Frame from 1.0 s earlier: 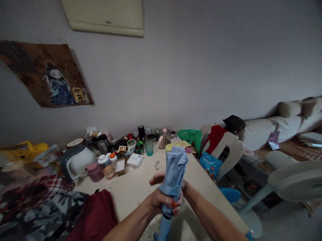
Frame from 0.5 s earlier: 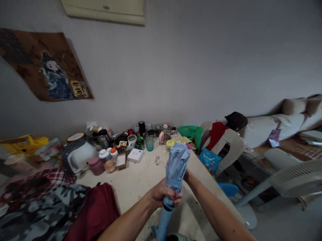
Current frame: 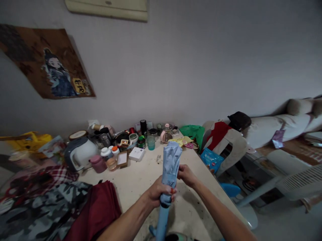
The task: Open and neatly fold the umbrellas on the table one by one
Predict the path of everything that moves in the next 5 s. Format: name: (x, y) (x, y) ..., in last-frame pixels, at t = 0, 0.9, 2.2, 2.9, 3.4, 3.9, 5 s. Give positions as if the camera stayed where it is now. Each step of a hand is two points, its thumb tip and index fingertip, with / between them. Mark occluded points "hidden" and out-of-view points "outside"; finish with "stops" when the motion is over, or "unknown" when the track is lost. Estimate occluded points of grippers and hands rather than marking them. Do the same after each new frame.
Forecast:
light blue folding umbrella: (168, 187) (165, 184) hidden (190, 178) (191, 181) stops
dark red folding umbrella: (97, 211) (97, 211) (97, 211) (97, 211) (101, 209) (133, 160) (209, 95)
left hand: (172, 194)/(175, 187) (171, 184)/(169, 180) (133, 197)/(131, 188) outside (101, 238)/(87, 232) (130, 191)/(134, 197) (209, 116)/(207, 120)

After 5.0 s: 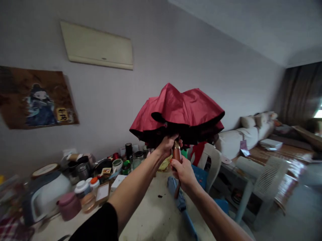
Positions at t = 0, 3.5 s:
dark red folding umbrella: (176, 119) (154, 157)
left hand: (179, 133)/(178, 136) (159, 173)/(158, 176)
right hand: (171, 160)/(173, 161) (158, 228)/(156, 213)

